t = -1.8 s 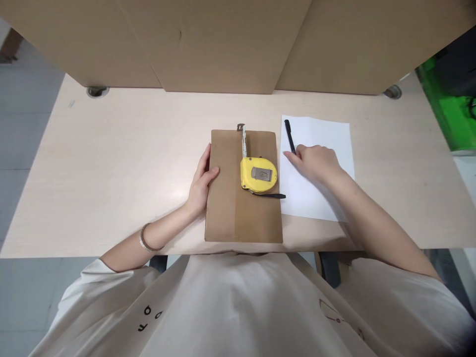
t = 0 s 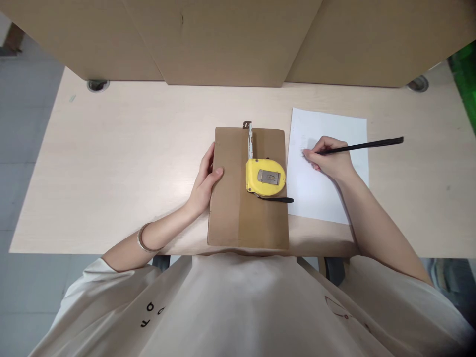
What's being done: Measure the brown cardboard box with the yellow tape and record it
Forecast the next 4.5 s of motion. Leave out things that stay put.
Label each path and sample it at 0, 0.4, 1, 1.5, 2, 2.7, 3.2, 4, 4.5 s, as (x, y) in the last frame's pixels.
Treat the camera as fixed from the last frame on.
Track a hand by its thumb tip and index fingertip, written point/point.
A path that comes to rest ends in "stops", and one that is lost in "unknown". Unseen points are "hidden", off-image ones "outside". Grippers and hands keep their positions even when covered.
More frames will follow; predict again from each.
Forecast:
yellow tape measure: (266, 177) (266, 177) (266, 177) (266, 177) (266, 177) (266, 177) (266, 177) (268, 171) (261, 143)
black pen: (354, 147) (350, 149) (353, 145) (350, 148) (353, 146) (352, 146) (317, 144) stops
left hand: (222, 168)/(218, 143) (221, 168)/(217, 143) (222, 168)/(218, 143) (221, 169)/(217, 143) (222, 168)/(217, 143) (222, 168)/(217, 143) (221, 167)/(217, 143) (222, 167)/(216, 142) (204, 136)/(208, 123)
right hand: (297, 152)/(317, 156) (296, 153)/(315, 158) (302, 156)/(317, 157) (299, 155)/(314, 158) (304, 156)/(316, 158) (300, 156)/(313, 158) (316, 157)/(327, 169) (255, 184)/(270, 152) (263, 156)/(254, 137)

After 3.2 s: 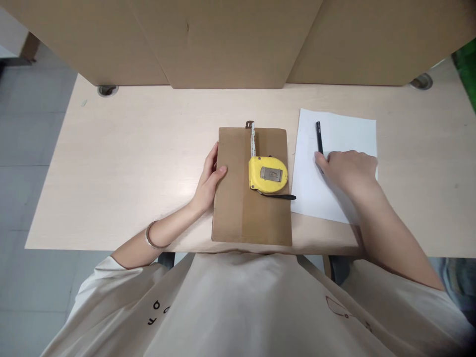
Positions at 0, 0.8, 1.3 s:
yellow tape measure: (268, 175) (270, 169) (263, 142)
left hand: (225, 166)/(220, 143) (226, 165)/(220, 143) (208, 137)/(212, 124)
right hand: (319, 156)/(331, 168) (258, 182)/(273, 151) (266, 155)/(257, 137)

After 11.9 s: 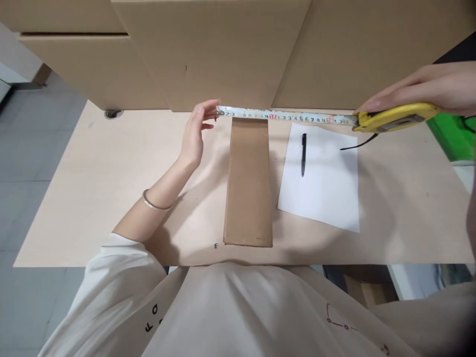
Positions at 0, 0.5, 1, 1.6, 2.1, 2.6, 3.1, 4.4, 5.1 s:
brown cardboard box: (249, 181) (249, 181) (249, 181) (249, 181) (249, 181) (249, 181) (250, 178) (243, 197) (243, 198)
yellow tape measure: hidden hidden (335, 109) (294, 105) (294, 105) (295, 107) (307, 109) (263, 185) (262, 187)
black pen: (303, 155) (303, 155) (303, 155) (303, 155) (303, 155) (303, 155) (303, 155) (303, 155) (316, 142)
left hand: (199, 100)/(217, 103) (233, 100)/(246, 111) (236, 98)/(244, 113) (237, 99)/(246, 113) (238, 99)/(245, 114) (236, 99)/(244, 113) (242, 124)/(238, 112) (215, 180)/(218, 159) (217, 181)/(216, 159)

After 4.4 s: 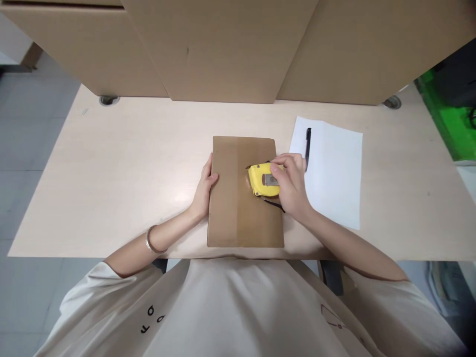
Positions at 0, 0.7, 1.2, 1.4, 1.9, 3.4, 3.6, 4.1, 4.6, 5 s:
black pen: (308, 148) (321, 137) (335, 161) (334, 162) (339, 161) (332, 162) (333, 162) (333, 162) (318, 145) (305, 153)
right hand: (271, 165)/(270, 170) (310, 149)/(309, 160) (292, 162)/(305, 162) (290, 164)/(304, 163) (292, 164)/(307, 164) (288, 166)/(303, 166) (287, 166)/(303, 166) (288, 167)/(304, 167) (302, 159)/(317, 169) (301, 150)/(303, 152)

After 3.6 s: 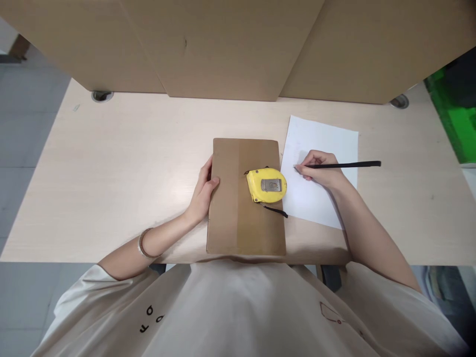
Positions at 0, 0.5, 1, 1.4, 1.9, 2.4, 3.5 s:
brown cardboard box: (246, 196) (246, 196) (246, 196) (246, 196) (246, 195) (233, 186) (253, 189)
yellow tape measure: (267, 185) (267, 185) (267, 185) (267, 185) (269, 181) (305, 141) (306, 141)
black pen: (338, 166) (338, 166) (323, 147) (309, 157) (310, 150) hidden hidden
left hand: (218, 177)/(216, 157) (219, 178)/(216, 156) (219, 178)/(216, 156) (220, 182)/(217, 157) (219, 260)/(214, 201) (185, 209)/(173, 182) (212, 176)/(213, 143)
right hand: (289, 169)/(306, 168) (291, 169)/(307, 169) (305, 160)/(320, 171) (305, 152)/(306, 154) (259, 194)/(273, 173) (311, 131)/(286, 137) (300, 146)/(290, 141)

